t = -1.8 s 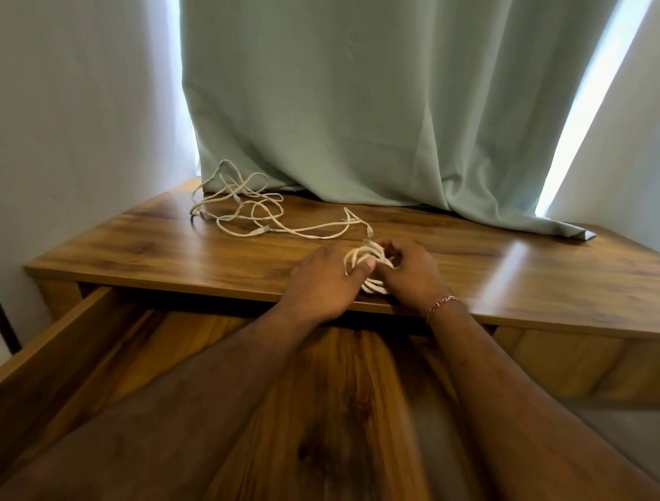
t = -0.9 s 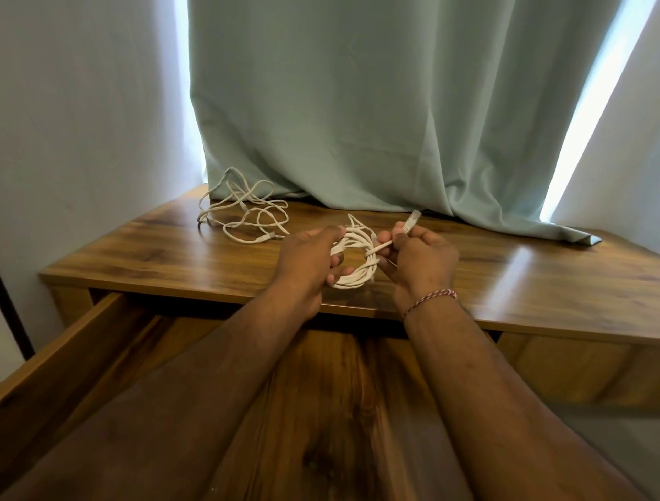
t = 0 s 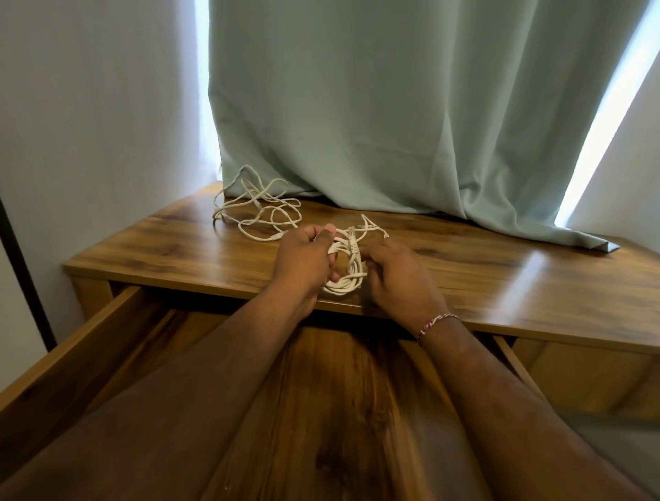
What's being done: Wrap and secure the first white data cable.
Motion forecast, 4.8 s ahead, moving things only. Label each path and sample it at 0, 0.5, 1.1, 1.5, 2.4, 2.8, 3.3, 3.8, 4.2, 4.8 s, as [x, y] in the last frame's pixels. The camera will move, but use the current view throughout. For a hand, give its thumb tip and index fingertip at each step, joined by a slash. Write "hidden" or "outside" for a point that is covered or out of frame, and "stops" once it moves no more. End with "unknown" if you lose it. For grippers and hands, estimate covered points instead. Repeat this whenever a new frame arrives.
white data cable: [344, 264] [345, 262] [338, 239] [344, 261] [342, 262] [342, 262] [329, 269] [329, 273] [306, 296] [329, 277]
left hand: [331, 226]/[342, 236] [332, 227]/[342, 233] [323, 215]/[330, 222] [331, 224]/[339, 229] [330, 222]/[337, 228] [333, 219]/[340, 227] [316, 230]/[324, 235] [330, 228]/[334, 238] [330, 256]/[330, 264] [324, 232]/[332, 248]
right hand: [369, 264]/[354, 255] [364, 242]/[363, 230] [346, 236]/[345, 222] [361, 235]/[355, 210] [365, 247]/[348, 234] [359, 253]/[344, 245] [330, 273]/[328, 241] [338, 270]/[330, 236] [324, 288]/[323, 255] [337, 252]/[344, 252]

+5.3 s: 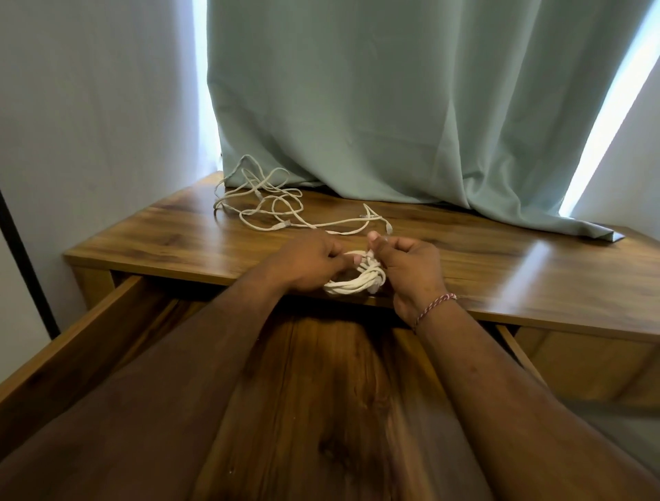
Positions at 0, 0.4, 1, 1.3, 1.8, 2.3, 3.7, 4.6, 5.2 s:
white data cable: [358, 274] [362, 258] [353, 250] [354, 253] [351, 257] [358, 255] [362, 257] [366, 259] [401, 258]
left hand: [360, 254]/[340, 274] [348, 234]/[345, 265] [346, 237]/[345, 224] [339, 240]/[347, 238] [339, 247]/[324, 245] [343, 244]/[336, 250] [348, 243]/[352, 243] [346, 237]/[345, 243] [369, 254]/[361, 221]
right hand: [366, 234]/[369, 250] [347, 241]/[352, 239] [362, 243]/[360, 242] [361, 244]/[362, 237] [358, 248]/[361, 239] [357, 247]/[367, 240] [375, 247]/[367, 237] [377, 244]/[368, 245] [404, 245]/[407, 246]

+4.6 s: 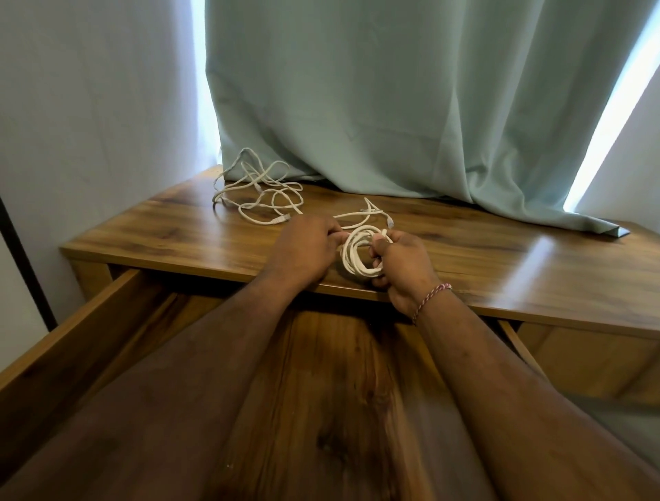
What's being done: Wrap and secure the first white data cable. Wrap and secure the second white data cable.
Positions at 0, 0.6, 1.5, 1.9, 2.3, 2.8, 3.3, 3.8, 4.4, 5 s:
white data cable: [364, 252] [403, 251] [463, 254] stops
white data cable: [262, 191] [262, 191] [262, 191] [262, 191] [345, 227] [330, 191] [336, 245] [340, 270] [346, 228] [357, 251]
white data cable: [253, 183] [253, 183] [253, 183] [253, 183] [253, 183] [282, 221] [234, 175] [249, 180] stops
left hand: [345, 230]/[344, 236] [368, 248]/[360, 214] [376, 258]/[381, 237] [333, 252]/[329, 206] [350, 229]/[339, 225] [286, 184]/[271, 171] [287, 197]/[293, 208] [335, 181]/[343, 194] [349, 231]/[351, 244] [369, 249]/[364, 247]
right hand: [376, 238]/[368, 238] [404, 239]/[407, 240] [407, 252]/[414, 219] [335, 262]/[323, 224] [363, 257]/[355, 220] [419, 211]/[412, 219] [409, 197]/[396, 215] [403, 198]/[382, 215] [373, 199]/[363, 196] [383, 224]/[378, 232]

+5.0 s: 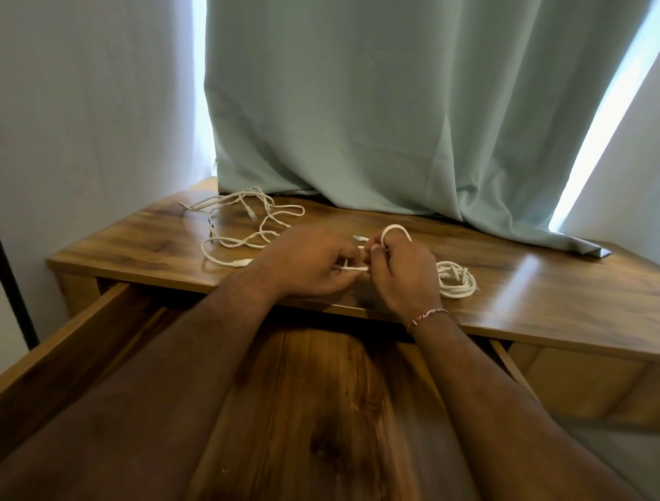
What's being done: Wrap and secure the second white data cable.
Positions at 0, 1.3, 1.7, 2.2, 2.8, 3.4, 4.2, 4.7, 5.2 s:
white data cable: [353, 269] [365, 246] [389, 217] [364, 224] [349, 246] [368, 231] [410, 247] [354, 261] [359, 227]
white data cable: [258, 207] [258, 207] [258, 207] [258, 207] [258, 207] [258, 207] [258, 207] [281, 235] [262, 225]
left hand: [365, 268]/[360, 265] [342, 248]/[340, 254] [361, 245]/[354, 241] [339, 232]/[331, 226] [320, 224]/[325, 220] [327, 234]/[339, 191] [374, 273]/[379, 266] [350, 277]/[346, 245] [269, 265]/[266, 249]
right hand: [379, 243]/[374, 250] [387, 216]/[362, 209] [371, 225]/[371, 231] [343, 236]/[353, 249] [355, 232]/[359, 255] [384, 217]/[380, 227] [431, 225]/[415, 217] [358, 246]/[368, 273] [401, 249]/[416, 272]

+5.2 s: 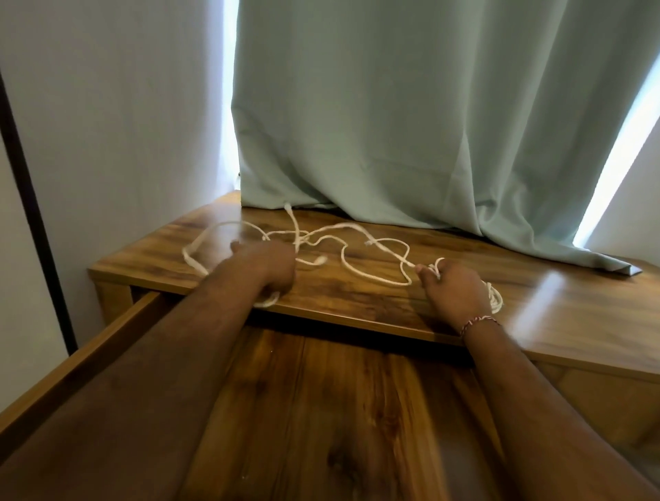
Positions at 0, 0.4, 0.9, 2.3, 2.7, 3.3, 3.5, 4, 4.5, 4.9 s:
white data cable: [376, 242] [371, 219] [390, 196] [424, 253] [389, 253] [445, 239] [477, 248] [446, 237] [453, 242] [424, 232]
white data cable: [284, 240] [302, 250] [297, 227] [326, 242] [276, 226] [326, 253] [317, 250] [310, 246] [308, 238] [320, 249]
left hand: [289, 277]/[285, 261] [274, 269]/[291, 243] [280, 224]/[288, 200] [393, 287]/[391, 283] [372, 282]/[368, 275] [325, 262]/[334, 235] [325, 268]/[316, 247] [309, 263]/[298, 239] [296, 239]/[287, 215] [314, 240]/[317, 223]
right hand: [418, 264]/[433, 287] [409, 257]/[419, 280] [415, 243]/[404, 264] [434, 235]/[426, 229] [380, 256]/[390, 273] [472, 237]/[467, 251] [453, 256]/[488, 248] [461, 235]/[462, 244] [475, 246]/[474, 253] [442, 226]/[425, 239]

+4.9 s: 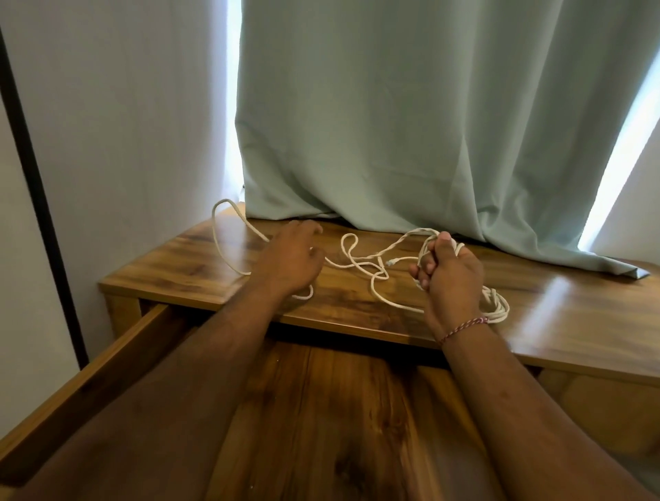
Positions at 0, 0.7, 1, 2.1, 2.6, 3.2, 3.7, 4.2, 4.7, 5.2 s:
white data cable: [426, 240] [400, 266] [399, 265] [396, 257] [478, 248] [386, 259] [352, 290] [367, 287] [410, 258] [408, 247]
white data cable: [324, 258] [304, 217] [294, 225] [283, 243] [316, 268] [273, 259] stops
left hand: [317, 250]/[320, 233] [314, 258]/[331, 259] [325, 241]/[350, 222] [328, 270]/[319, 248] [312, 260]/[302, 255] [370, 253]/[366, 263] [357, 271]/[355, 264] [312, 255]/[327, 228] [368, 294]/[374, 293] [367, 274]/[377, 279]
right hand: [443, 233]/[427, 247] [391, 259]/[394, 285] [387, 260]/[390, 283] [389, 250]/[384, 275] [489, 255]/[486, 264] [387, 246]/[375, 266] [354, 271]/[356, 299] [377, 258]/[378, 283] [434, 232]/[425, 236] [389, 256]/[395, 265]

